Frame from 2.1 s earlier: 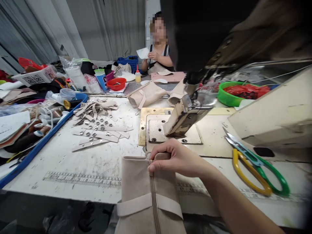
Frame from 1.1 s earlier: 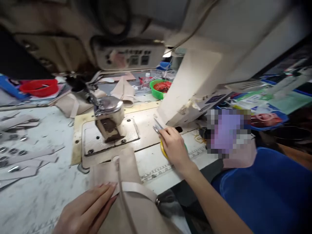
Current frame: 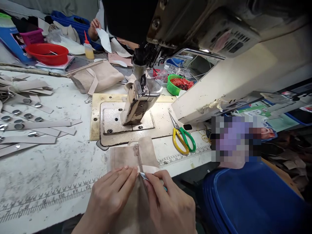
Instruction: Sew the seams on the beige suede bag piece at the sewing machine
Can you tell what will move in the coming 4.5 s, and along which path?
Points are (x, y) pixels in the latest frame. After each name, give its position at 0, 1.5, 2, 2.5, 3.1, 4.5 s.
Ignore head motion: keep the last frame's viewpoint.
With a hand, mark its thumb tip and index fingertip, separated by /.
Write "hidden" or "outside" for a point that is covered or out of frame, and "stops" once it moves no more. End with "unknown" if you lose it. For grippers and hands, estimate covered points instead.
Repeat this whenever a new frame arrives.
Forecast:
small teal thread snips: (150, 180) (148, 179) (146, 178) (145, 174) (145, 174) (148, 172)
left hand: (131, 179)/(137, 171) (133, 175)/(137, 171) (132, 169)/(134, 168) (131, 171)/(134, 169) (131, 171)/(134, 169) (133, 179)/(138, 174)
right hand: (150, 180)/(145, 175) (148, 177)/(145, 173) (149, 178)/(145, 173) (148, 173)/(144, 174) (146, 173)/(143, 169) (147, 170)/(143, 168)

